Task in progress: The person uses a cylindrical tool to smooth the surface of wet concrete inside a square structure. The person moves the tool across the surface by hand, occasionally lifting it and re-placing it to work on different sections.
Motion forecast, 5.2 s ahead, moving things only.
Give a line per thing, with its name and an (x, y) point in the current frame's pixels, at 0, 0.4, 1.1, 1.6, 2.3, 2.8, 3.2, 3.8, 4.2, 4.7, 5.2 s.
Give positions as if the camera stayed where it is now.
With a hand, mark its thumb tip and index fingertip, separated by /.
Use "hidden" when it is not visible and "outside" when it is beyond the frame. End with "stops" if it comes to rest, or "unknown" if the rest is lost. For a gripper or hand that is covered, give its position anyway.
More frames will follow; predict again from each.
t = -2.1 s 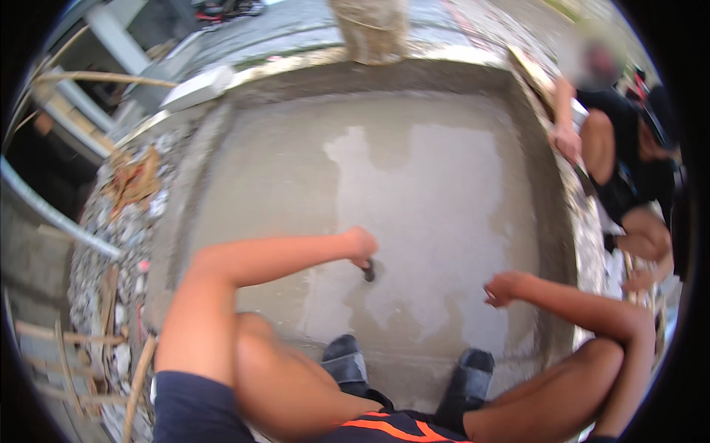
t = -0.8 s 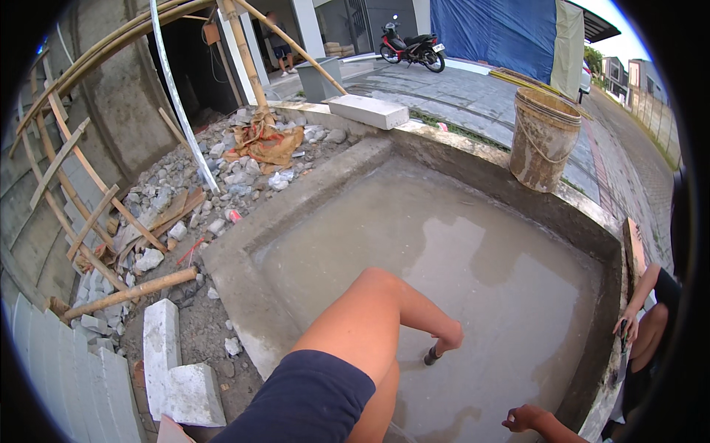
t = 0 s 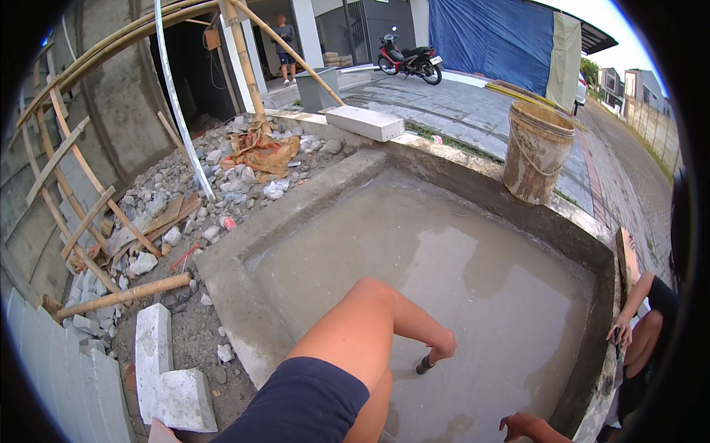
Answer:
dark cylindrical pipe tool: (428, 361) (429, 361) (429, 361) (429, 361) (430, 357) (419, 351) (400, 353) (439, 340) (446, 336) (437, 362) (440, 371)
right hand: (505, 440)/(501, 427) (502, 441)/(502, 427) (496, 436)/(501, 429) (495, 436)/(501, 431) (492, 435)/(497, 431) (491, 435)/(496, 431) (491, 440)/(497, 437) outside outside outside outside

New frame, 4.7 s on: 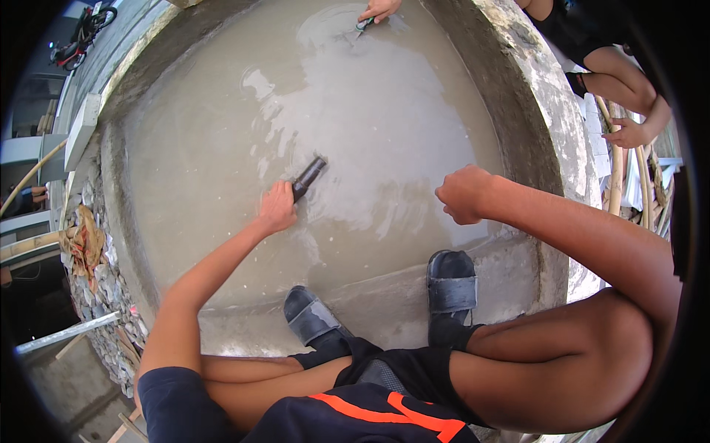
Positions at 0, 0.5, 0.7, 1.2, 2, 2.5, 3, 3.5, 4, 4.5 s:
dark cylindrical pipe tool: (303, 184) (313, 189) (319, 191) (371, 188) (365, 176) (377, 189) (368, 169) (382, 194) (374, 160) (385, 196)
left hand: (298, 205)/(289, 184) (343, 182)/(325, 162) (355, 188)/(337, 167) (408, 192)/(398, 166) (377, 179)/(362, 155) (395, 195)/(380, 170) (380, 162)/(364, 141) (405, 204)/(388, 180) (391, 142)/(369, 123) (412, 209)/(394, 182)
right hand: (461, 210)/(460, 207) (461, 217)/(471, 211) (451, 207)/(462, 200) (457, 212)/(466, 204) (458, 214)/(466, 205) (459, 213)/(467, 205) (465, 217)/(473, 208) (465, 216)/(474, 208) (472, 220)/(478, 209) (473, 220)/(480, 210)

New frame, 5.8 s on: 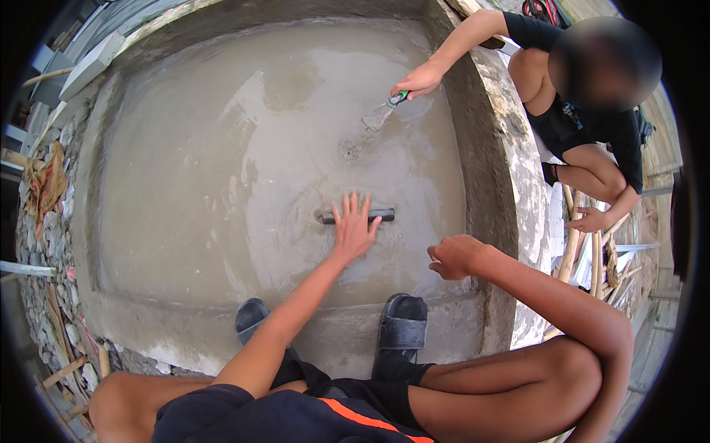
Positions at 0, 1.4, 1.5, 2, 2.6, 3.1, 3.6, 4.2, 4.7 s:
dark cylindrical pipe tool: (358, 217) (369, 201) (351, 202) (360, 223) (361, 225) (361, 228) (366, 217) (360, 227) (362, 197)
left hand: (378, 218)/(366, 196) (387, 188)/(373, 169) (381, 191)/(368, 171) (380, 229)/(371, 206) (378, 238)/(373, 213) (386, 241)/(374, 214) (390, 221)/(380, 194) (382, 237)/(377, 212) (388, 182)/(374, 160)

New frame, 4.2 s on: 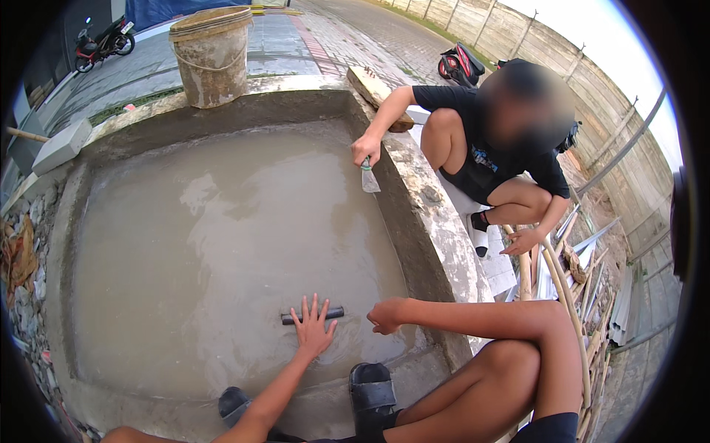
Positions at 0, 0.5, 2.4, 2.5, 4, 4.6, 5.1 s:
dark cylindrical pipe tool: (313, 316) (310, 290) (318, 322) (317, 321) (315, 310) (306, 302) (313, 312)
left hand: (334, 321)/(325, 301) (330, 273)/(314, 256) (339, 342)/(328, 314) (339, 340)/(328, 312) (333, 313)/(325, 290) (316, 306)/(303, 284) (324, 310)/(312, 292)

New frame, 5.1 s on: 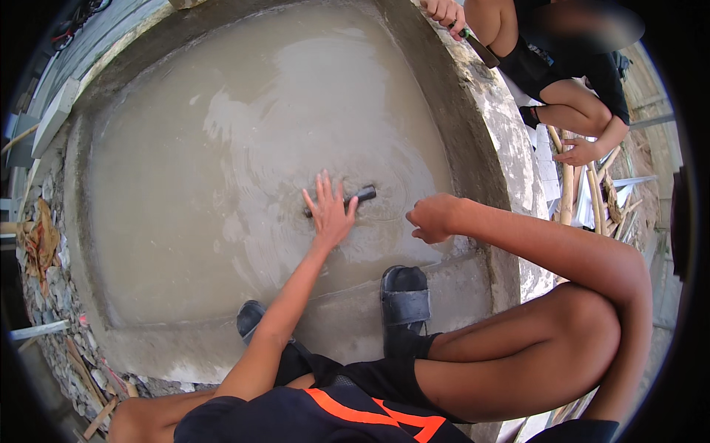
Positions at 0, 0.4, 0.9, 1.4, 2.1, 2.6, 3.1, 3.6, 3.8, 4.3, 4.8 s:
left hand: (354, 200)/(339, 179) (345, 181)/(329, 162) (363, 220)/(352, 195) (355, 191)/(340, 169) (359, 201)/(343, 179) (345, 198)/(326, 182) (343, 210)/(337, 192) (350, 194)/(336, 186) (354, 196)/(341, 195) (347, 199)/(333, 215) (342, 199)/(332, 193)
right hand: (419, 234)/(427, 227) (423, 237)/(432, 230) (421, 237)/(431, 229) (411, 233)/(424, 225) (416, 229)/(423, 219) (425, 232)/(432, 223) (405, 231)/(412, 220) (406, 233)/(415, 223) stops

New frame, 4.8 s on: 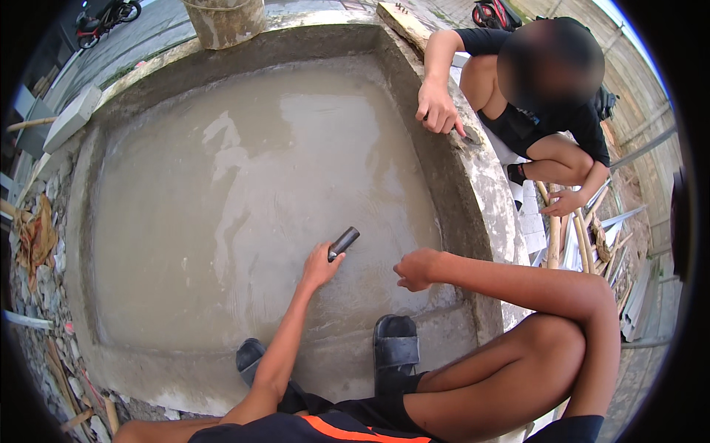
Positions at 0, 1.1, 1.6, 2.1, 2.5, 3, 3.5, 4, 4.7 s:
dark cylindrical pipe tool: (334, 251) (339, 263) (341, 256) (334, 263) (341, 263) (339, 266) (346, 257) (348, 270) (358, 272)
left hand: (343, 254)/(334, 247) (347, 269)/(341, 254) (349, 253)/(339, 256) (355, 262)/(347, 267) (358, 265)/(348, 269) (347, 255)/(344, 264) (355, 261)/(346, 248) (356, 276)/(356, 258) (369, 276)/(362, 263)
right hand: (402, 286)/(411, 278) (404, 285)/(414, 277) (407, 286)/(416, 279) (407, 287)/(415, 279) (406, 286)/(416, 279) (400, 287)/(408, 277) (401, 285)/(411, 277) (402, 287)/(410, 277) (403, 285)/(404, 265)

